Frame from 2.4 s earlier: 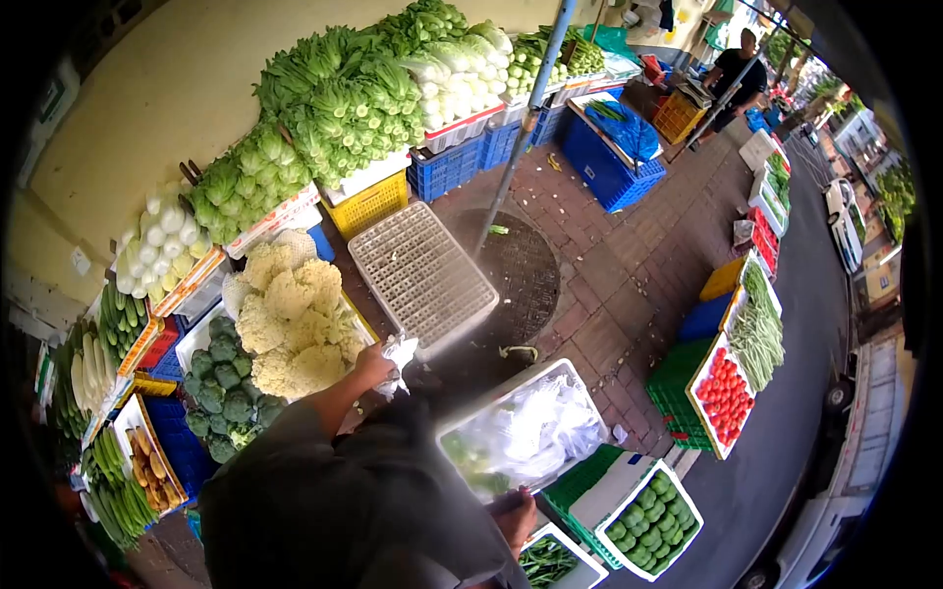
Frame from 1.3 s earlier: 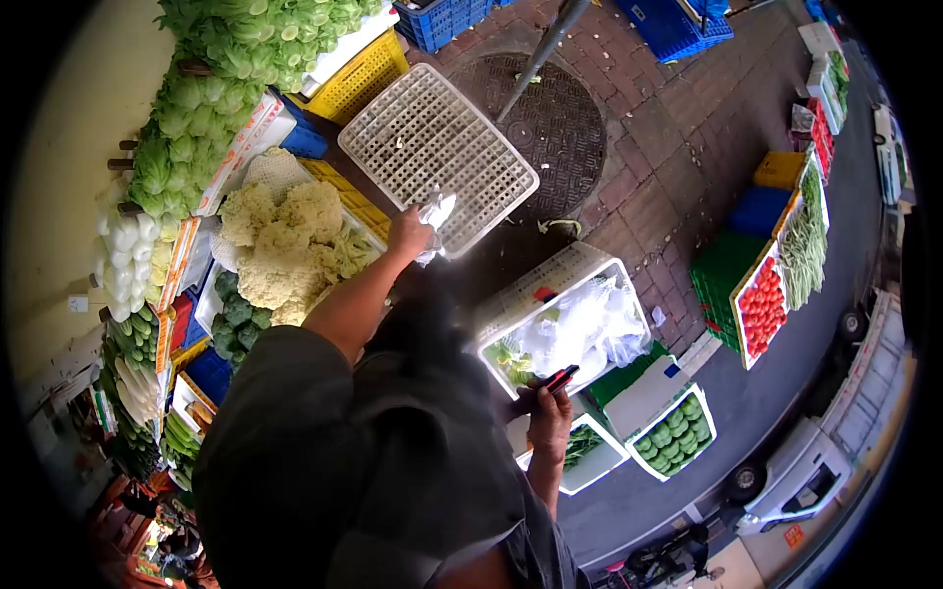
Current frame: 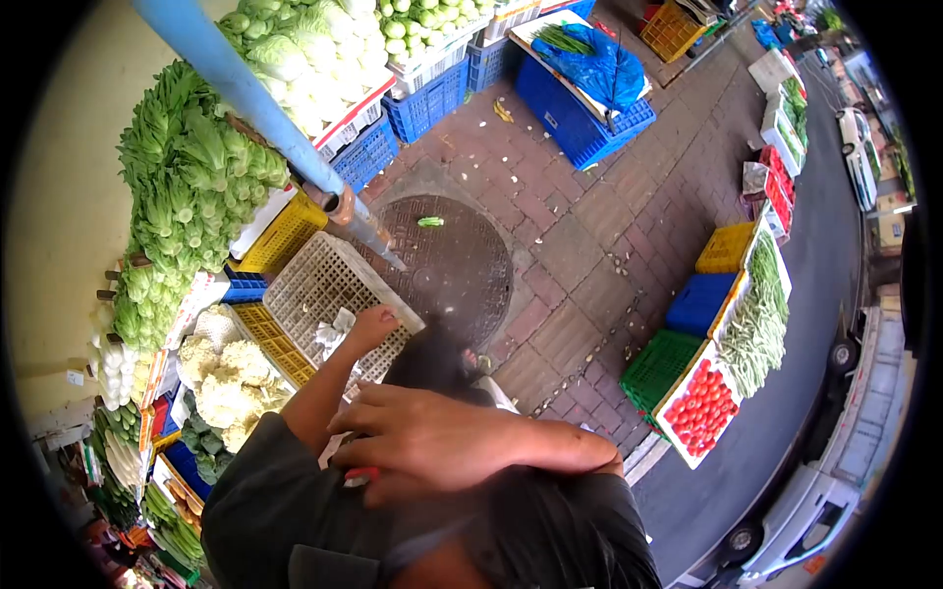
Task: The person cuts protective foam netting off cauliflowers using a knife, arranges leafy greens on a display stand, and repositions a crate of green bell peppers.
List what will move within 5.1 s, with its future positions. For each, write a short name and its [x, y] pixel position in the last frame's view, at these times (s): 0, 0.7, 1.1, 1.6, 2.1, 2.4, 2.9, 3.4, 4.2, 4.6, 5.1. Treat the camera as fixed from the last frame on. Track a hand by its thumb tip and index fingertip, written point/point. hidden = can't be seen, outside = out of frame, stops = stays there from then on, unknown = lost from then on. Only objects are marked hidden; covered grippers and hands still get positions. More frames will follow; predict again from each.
red and black knife: [361, 474] [421, 230] stops
bunch of leafy mustard greens: [236, 37] [236, 37] [236, 37] [199, 81] [198, 86] [195, 66] [214, 40] [217, 46] [208, 32] [211, 30] [214, 10]
left hand: [399, 322]/[393, 313] [439, 151]/[435, 154] [327, 91]/[324, 98] [213, 81]/[212, 88] [201, 78]/[194, 91] [189, 65]/[189, 72] [189, 40]/[193, 56] [208, 52]/[198, 64] [215, 26]/[207, 40] [214, 31]/[204, 45] [208, 25]/[198, 31]
right hand: [379, 486]/[343, 453] [451, 80]/[433, 70] [413, 32]/[394, 26] [272, 17]/[267, 10] [221, 61]/[219, 45] [213, 42]/[214, 39] [217, 8]/[224, 11] [220, 21]/[229, 20] outside [252, 0]/outside outside

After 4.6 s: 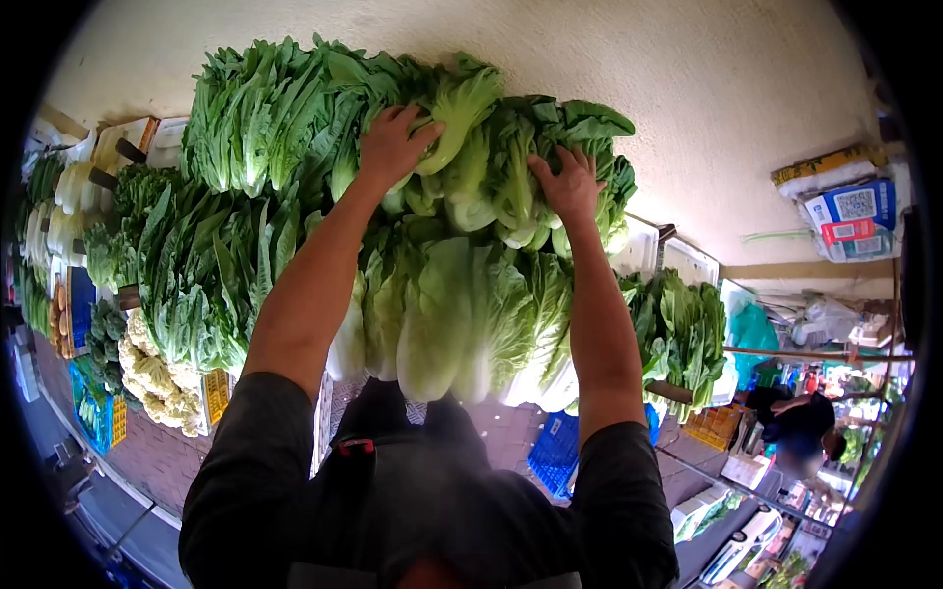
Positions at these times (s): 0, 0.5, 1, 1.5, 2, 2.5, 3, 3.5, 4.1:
bunch of leafy mustard greens: [439, 118] [480, 133] [632, 360] hidden hidden hidden hidden hidden hidden
left hand: [440, 127]/[413, 107] [434, 146]/[418, 111] [600, 407]/[601, 382] [617, 507]/[620, 495] [590, 504]/[589, 497] [527, 537]/[519, 531] outside/[510, 588] outside outside
right hand: [533, 161]/[563, 146] [644, 366]/[669, 359] [593, 480]/[594, 476] [533, 538]/[529, 536] [464, 547]/[453, 538] [446, 584]/[440, 575] outside outside outside

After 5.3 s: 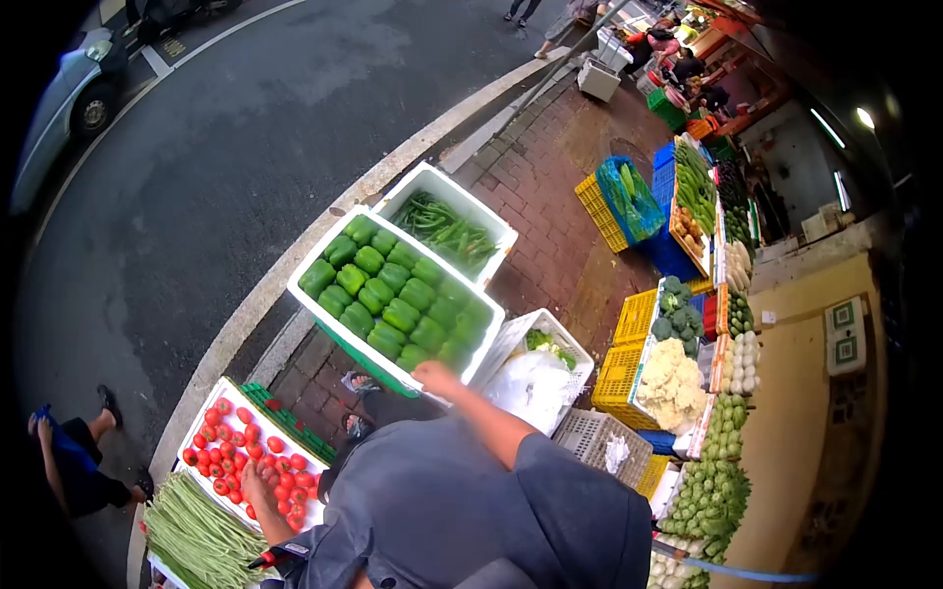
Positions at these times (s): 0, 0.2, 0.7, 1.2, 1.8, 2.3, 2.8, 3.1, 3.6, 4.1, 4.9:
left hand: [251, 463]/[255, 461] [260, 456]/[263, 452] [328, 526]/[337, 526] [355, 545]/[359, 540] [318, 535]/[324, 533] [265, 449]/[271, 451] [279, 303]/[276, 305] [300, 276]/[290, 275] [300, 269]/[298, 277] [301, 275]/[300, 279] [306, 269]/[308, 274]
right hand: [411, 373]/[416, 377] [401, 376]/[406, 378] [374, 364]/[377, 363] [309, 377]/[312, 372] [359, 378]/[365, 376] [416, 332]/[419, 331] [460, 367]/[477, 379] [460, 379]/[469, 390] [465, 378]/[464, 393] [471, 381]/[465, 394] [474, 375]/[466, 382]

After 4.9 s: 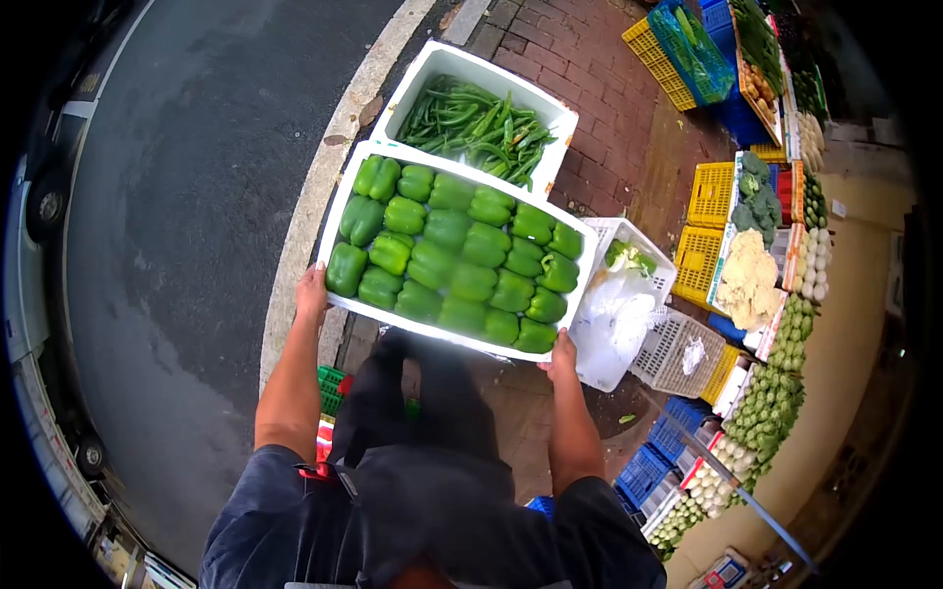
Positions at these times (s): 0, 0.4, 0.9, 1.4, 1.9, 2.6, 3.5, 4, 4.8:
foam box of green bell peppers: [454, 250] [460, 257] [514, 280] [501, 291] [501, 287] [496, 283] [506, 300] [508, 314] [478, 320]
white crate of foam netting and scraps: [619, 305] [619, 305] [619, 305] [619, 305] [623, 344] [610, 369] [572, 399] [542, 409] [466, 397]
left hand: [321, 263]/[327, 263] [314, 265]/[307, 264] [545, 285]/[541, 262] [594, 263]/[600, 236] [588, 257]/[594, 238] [597, 268]/[599, 240] [598, 300]/[608, 276] [528, 362]/[555, 360] [495, 390]/[520, 391]
right hand: [563, 328]/[552, 331] [560, 351]/[550, 353] [498, 423]/[492, 428] [571, 383]/[580, 382] [561, 375]/[581, 364] [542, 383]/[548, 386] [484, 391]/[488, 391] [479, 389]/[479, 388] [391, 359]/[397, 358]

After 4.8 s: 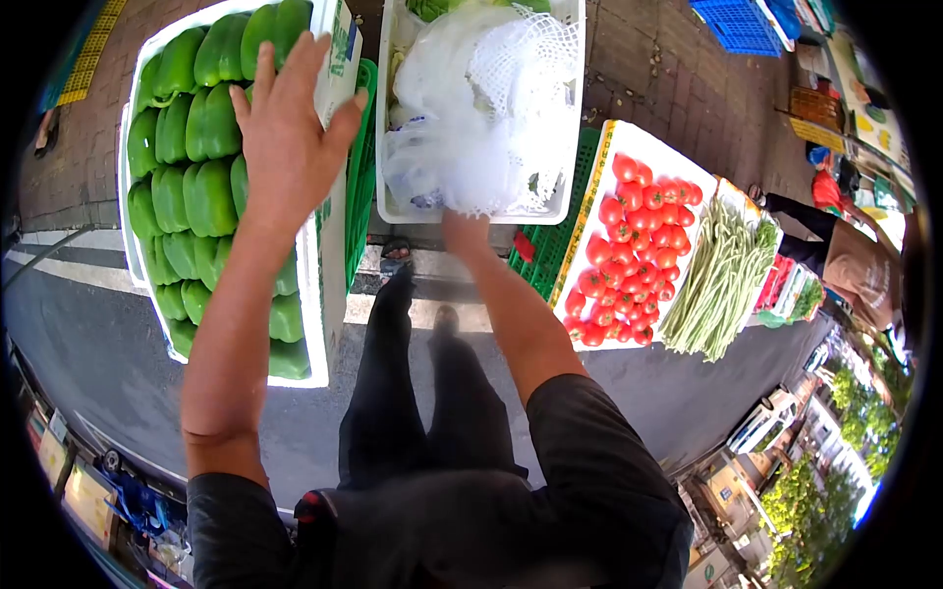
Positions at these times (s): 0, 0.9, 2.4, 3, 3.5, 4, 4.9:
foam box of green bell peppers: [228, 191] [249, 229] [249, 229] [249, 229] [249, 229] [249, 229] hidden
white crate of foam netting and scraps: [479, 106] [474, 195] [544, 254] [544, 254] [544, 254] [544, 254] hidden
left hand: [349, 99]/[328, 44] [354, 307]/[349, 285] [478, 398]/[478, 391] [667, 389]/[658, 385] [720, 384]/[716, 376] [727, 358]/[723, 358] [766, 348]/[763, 349]
right hand: [449, 217]/[449, 206] [431, 304]/[433, 295] [585, 454]/[579, 452] [596, 450]/[592, 451] [657, 432]/[652, 431] [722, 411]/[718, 409] [802, 393]/[802, 392]

